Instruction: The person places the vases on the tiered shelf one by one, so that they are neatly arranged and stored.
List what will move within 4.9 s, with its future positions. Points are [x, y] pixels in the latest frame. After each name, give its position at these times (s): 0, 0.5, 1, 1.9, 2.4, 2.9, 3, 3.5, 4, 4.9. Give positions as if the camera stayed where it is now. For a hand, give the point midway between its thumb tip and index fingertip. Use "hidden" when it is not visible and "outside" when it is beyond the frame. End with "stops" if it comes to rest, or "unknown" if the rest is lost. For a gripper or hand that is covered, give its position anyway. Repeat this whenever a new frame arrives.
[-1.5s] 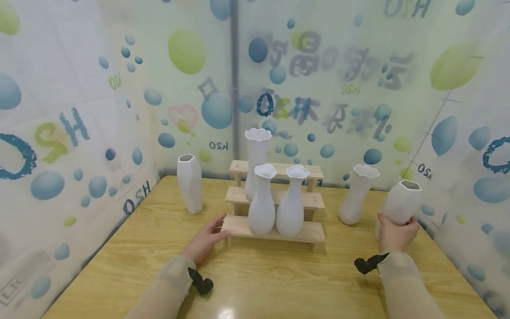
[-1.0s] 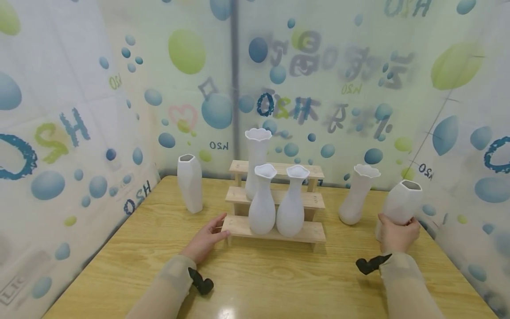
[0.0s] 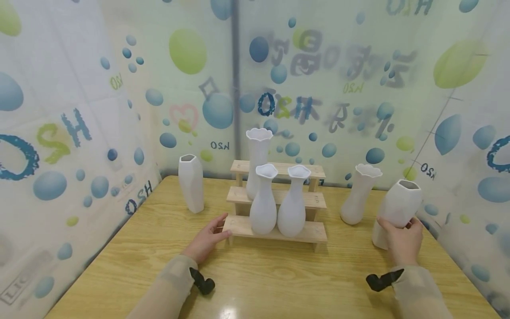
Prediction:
white faceted vase: [398, 212] [391, 207] [378, 198] [353, 176] [336, 170] [323, 168] [322, 168] [311, 164] [305, 161] [302, 160]
right hand: [390, 214] [384, 211] [370, 202] [347, 180] [330, 176] [318, 174] [315, 173] [306, 172] [302, 173] [300, 173]

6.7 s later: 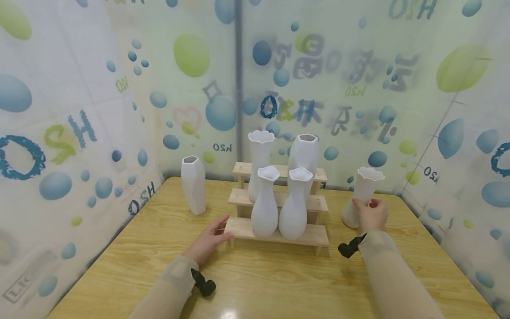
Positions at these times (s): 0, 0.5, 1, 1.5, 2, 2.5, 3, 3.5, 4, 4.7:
white vase with scalloped rim: [362, 196] [362, 196] [361, 197] [359, 197] [361, 186] [364, 165] [357, 146] [341, 138] [327, 136] [320, 134]
right hand: [360, 198] [356, 200] [355, 200] [353, 200] [354, 189] [357, 168] [349, 148] [333, 141] [321, 139] [315, 140]

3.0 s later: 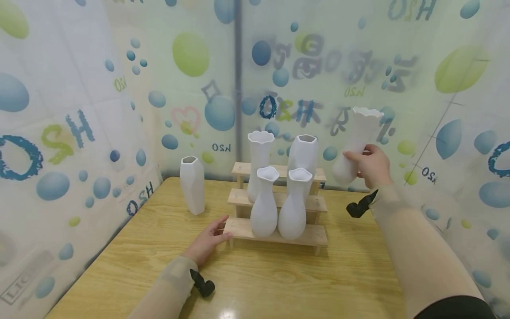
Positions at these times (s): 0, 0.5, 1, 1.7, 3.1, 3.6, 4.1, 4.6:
white vase with scalloped rim: [356, 146] [340, 138] [326, 137] [319, 134] [315, 132] stops
right hand: [348, 148] [332, 141] [321, 140] [314, 140] [310, 144] [314, 148] [329, 171] [325, 211]

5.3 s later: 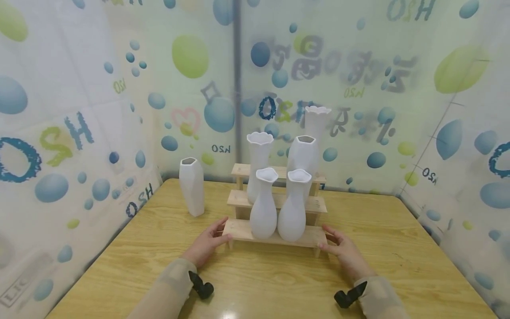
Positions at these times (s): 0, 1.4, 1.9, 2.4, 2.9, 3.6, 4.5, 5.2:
white faceted vase: [192, 186] [192, 186] [192, 186] [192, 186] [192, 186] [192, 186] [191, 186] [193, 176]
left hand: [226, 226] [218, 219] [186, 202] [179, 191] [187, 188] [190, 190] [189, 192] [193, 181]

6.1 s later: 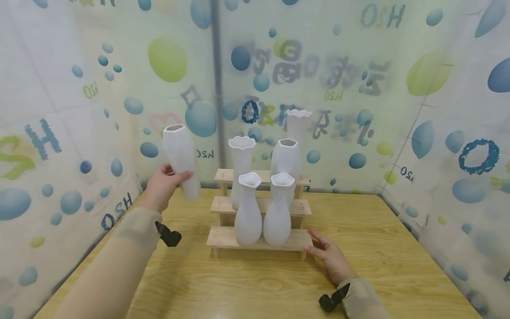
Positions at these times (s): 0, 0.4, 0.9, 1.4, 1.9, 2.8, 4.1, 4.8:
white faceted vase: [181, 160] [187, 151] [197, 143] [207, 141] [213, 138] [222, 138] [230, 139] [229, 138]
left hand: [181, 167] [187, 158] [197, 151] [205, 149] [211, 146] [219, 145] [225, 147] [228, 146]

